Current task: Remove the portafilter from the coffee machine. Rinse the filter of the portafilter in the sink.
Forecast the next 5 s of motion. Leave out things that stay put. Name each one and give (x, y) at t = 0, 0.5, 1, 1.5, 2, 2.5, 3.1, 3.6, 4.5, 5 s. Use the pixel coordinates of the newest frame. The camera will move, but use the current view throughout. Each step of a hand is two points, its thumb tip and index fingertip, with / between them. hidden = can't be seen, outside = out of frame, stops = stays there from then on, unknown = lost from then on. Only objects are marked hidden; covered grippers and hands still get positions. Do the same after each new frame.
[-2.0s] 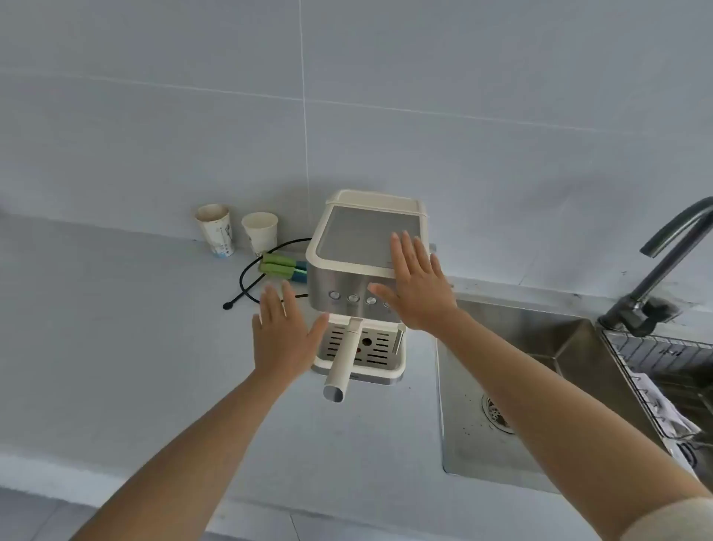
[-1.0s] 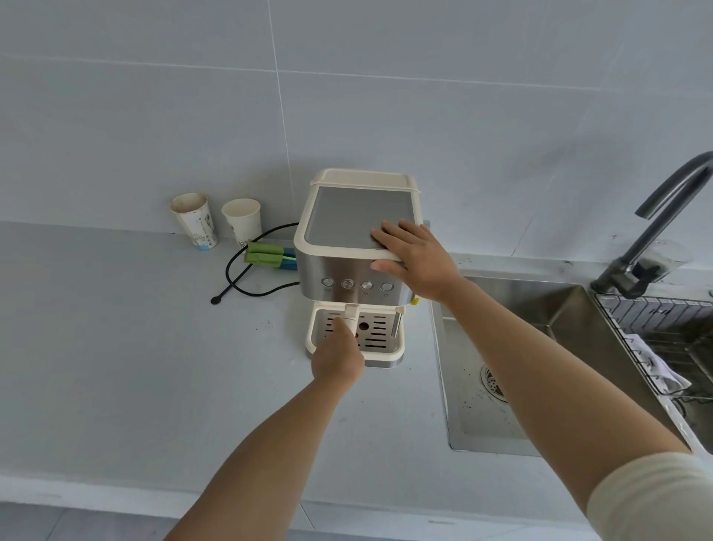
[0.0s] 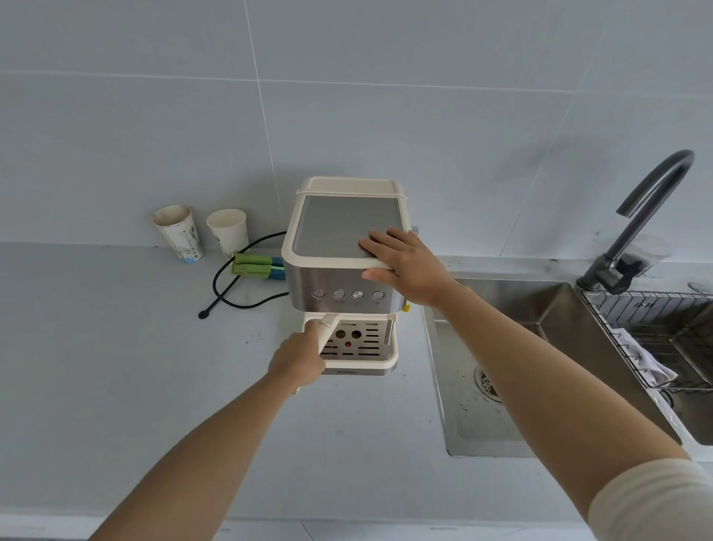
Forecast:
portafilter with cream handle: (326, 326) (296, 319) (288, 314) (310, 356) (338, 388) (446, 384) (541, 328) (547, 291) stops
left hand: (309, 356)/(309, 328) (283, 329)/(299, 301) (277, 319)/(294, 295) (282, 368)/(292, 352) (307, 398)/(319, 382) (409, 392)/(414, 372) (507, 342)/(507, 328) (516, 306)/(516, 296) stops
right hand: (360, 270)/(363, 245) (364, 269)/(363, 238) (364, 271)/(362, 238) (363, 273)/(364, 238) (377, 268)/(387, 236) (544, 338)/(558, 306) (657, 326)/(668, 320) (643, 266)/(626, 280) (616, 274)/(607, 280) (614, 276)/(608, 277)

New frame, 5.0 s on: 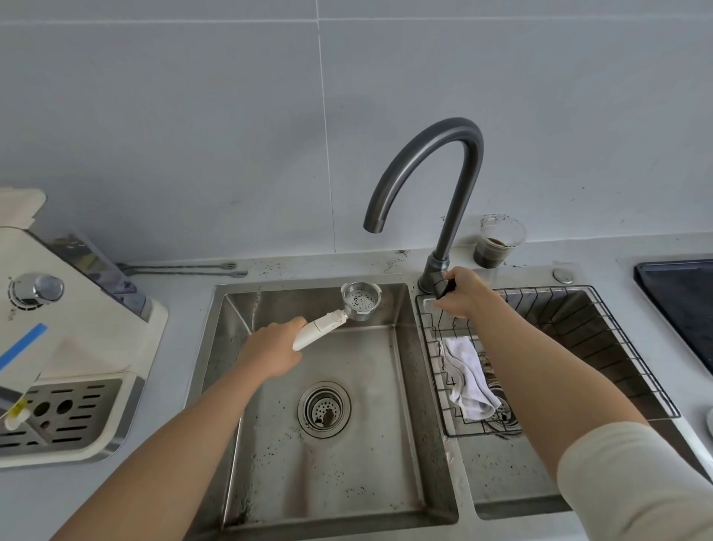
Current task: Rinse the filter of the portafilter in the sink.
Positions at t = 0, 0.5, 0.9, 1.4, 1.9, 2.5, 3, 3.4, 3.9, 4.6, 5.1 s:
portafilter with cream handle: (322, 326) (324, 324) (325, 325) (332, 328) (330, 319) (329, 330) (332, 316) (336, 326) (334, 323) (322, 312) (312, 272)
left hand: (293, 345)/(301, 327) (295, 346)/(303, 327) (297, 346)/(306, 326) (305, 353)/(314, 328) (304, 335)/(312, 314) (308, 359)/(313, 337) (309, 333)/(309, 320) (323, 353)/(317, 343) (324, 349)/(314, 339) (300, 330)/(300, 313) (250, 312)/(271, 280)
right hand: (439, 282)/(437, 281) (439, 282)/(436, 283) (443, 281)/(445, 284) (428, 285)/(419, 292) (388, 290)/(374, 294) (381, 284)/(372, 303) (389, 280)/(372, 286) (385, 279)/(373, 291) (382, 274)/(366, 285) (384, 282)/(364, 285) (380, 265)/(364, 252)

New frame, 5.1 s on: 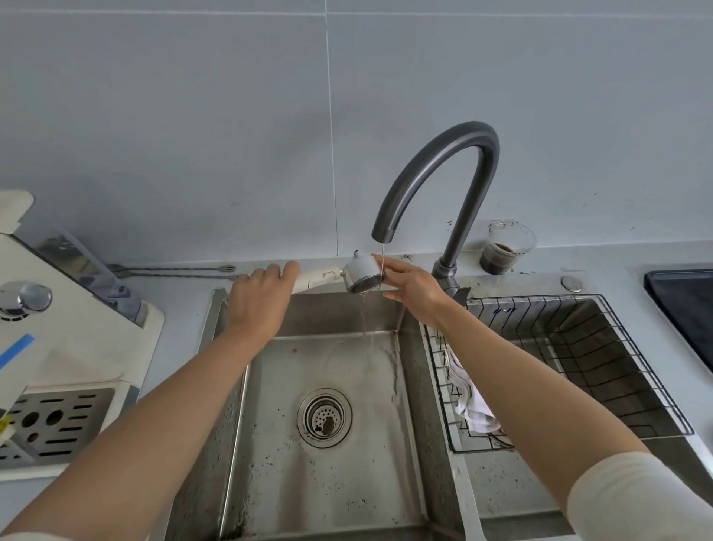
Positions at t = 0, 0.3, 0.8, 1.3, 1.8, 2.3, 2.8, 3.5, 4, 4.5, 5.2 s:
portafilter with cream handle: (315, 279) (319, 282) (326, 312) (343, 339) (334, 322) (331, 321) (334, 345) (337, 346) (353, 335) (347, 329) (332, 324)
left hand: (250, 320)/(272, 288) (259, 314)/(280, 284) (311, 341)/(316, 322) (330, 373)/(343, 349) (309, 340)/(308, 325) (307, 339)/(307, 321) (312, 375)/(322, 358) (314, 379)/(329, 359) (341, 372)/(344, 356) (330, 358)/(329, 347) (311, 347)/(310, 336)
right hand: (386, 273)/(369, 258) (387, 279)/(370, 263) (387, 270)/(376, 281) (384, 282)/(381, 303) (377, 306)/(373, 290) (392, 307)/(374, 296) (366, 305)/(392, 321) (375, 302)/(391, 317) (374, 291)/(385, 288) (382, 295)/(384, 285) (371, 281)/(370, 284)

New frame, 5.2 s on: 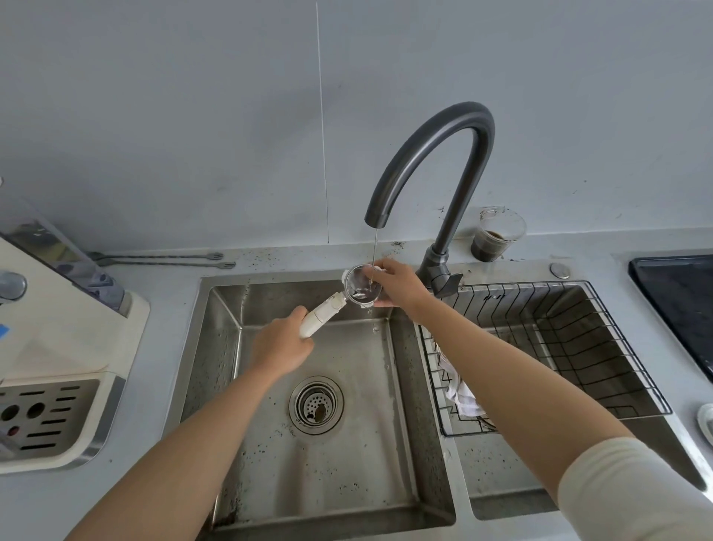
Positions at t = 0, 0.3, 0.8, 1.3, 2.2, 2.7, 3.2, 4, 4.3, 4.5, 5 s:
portafilter with cream handle: (324, 311) (322, 307) (310, 277) (316, 289) (350, 334) (332, 338) (338, 337) (344, 330) (342, 329) (345, 327) (340, 322)
left hand: (302, 335)/(301, 324) (296, 326)/(298, 310) (251, 313)/(269, 287) (289, 300)/(288, 281) (342, 375)/(339, 365) (320, 374)/(325, 361) (322, 376)/(326, 367) (330, 370)/(332, 360) (327, 368)/(332, 358) (327, 366)/(335, 357) (327, 361)/(328, 349)
right hand: (363, 268)/(362, 271) (371, 265)/(360, 275) (369, 260)/(353, 259) (372, 265)/(358, 265) (377, 265)/(365, 281) (366, 287)/(359, 295) (378, 283)/(368, 289) (478, 258)/(446, 280) (475, 256)/(437, 271) (473, 240)/(442, 268) (476, 279)/(458, 293)

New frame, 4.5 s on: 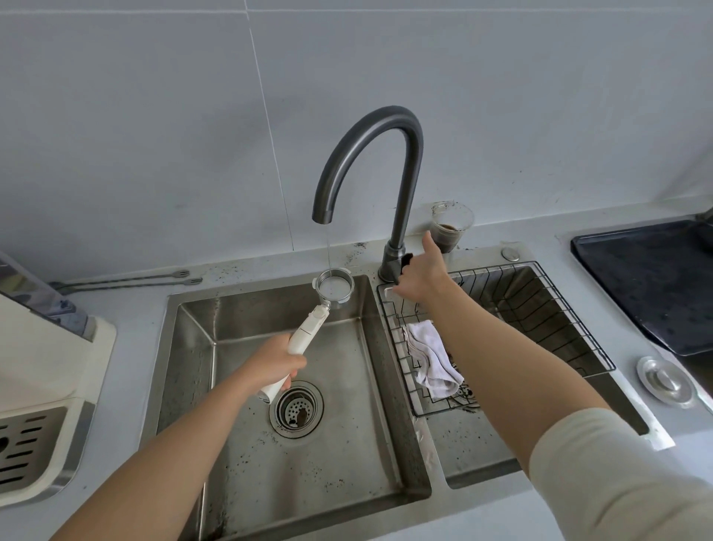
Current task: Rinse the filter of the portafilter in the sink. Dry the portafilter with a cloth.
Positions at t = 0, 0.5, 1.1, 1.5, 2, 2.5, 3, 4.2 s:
portafilter with cream handle: (311, 325) (307, 321) (293, 322) (286, 321) (288, 325) (295, 331) (294, 343) (299, 356)
pale lilac cloth: (432, 359) (432, 359) (428, 356) (428, 350) (433, 345) (405, 331) (364, 339) (295, 321)
left hand: (298, 364)/(304, 354) (297, 360)/(298, 349) (287, 347)/(273, 338) (262, 338)/(254, 331) (285, 346)/(267, 342) (313, 351)/(307, 357) (308, 364)/(304, 363) (311, 390)/(322, 367)
right hand: (421, 231)/(399, 261) (429, 267)/(417, 283) (420, 359)/(427, 331) (433, 366)/(424, 337) (436, 345)/(431, 327) (400, 322)/(394, 299) (366, 320)/(358, 297) (342, 323)/(313, 305)

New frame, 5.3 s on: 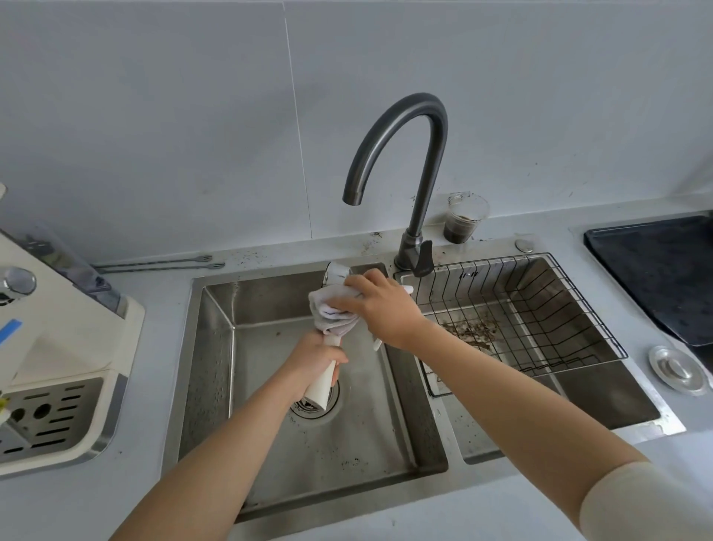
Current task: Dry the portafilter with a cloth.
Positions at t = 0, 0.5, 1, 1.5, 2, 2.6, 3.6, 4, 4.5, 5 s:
portafilter with cream handle: (331, 339) (340, 335) (347, 332) (343, 320) (331, 315) (328, 321) (329, 323) (326, 321) (331, 316) (334, 314)
pale lilac cloth: (338, 308) (341, 299) (376, 281) (380, 309) (388, 304) (350, 288) (368, 294) (364, 301) (390, 280) (389, 280)
left hand: (344, 361)/(339, 353) (346, 370)/(342, 359) (350, 375)/(342, 361) (353, 364)/(349, 348) (325, 336)/(319, 327) (329, 348)/(321, 329) (328, 354)/(326, 345) (321, 351)/(319, 334) (324, 349)/(328, 334) (330, 347)/(331, 334)
right hand: (373, 323)/(346, 312) (365, 305)/(328, 282) (382, 273)/(363, 272) (372, 307)/(369, 312) (391, 304)/(389, 301) (361, 293)/(344, 267) (354, 278)/(355, 286) (353, 294)/(351, 305) (387, 288)/(377, 284) (379, 282)/(361, 266)

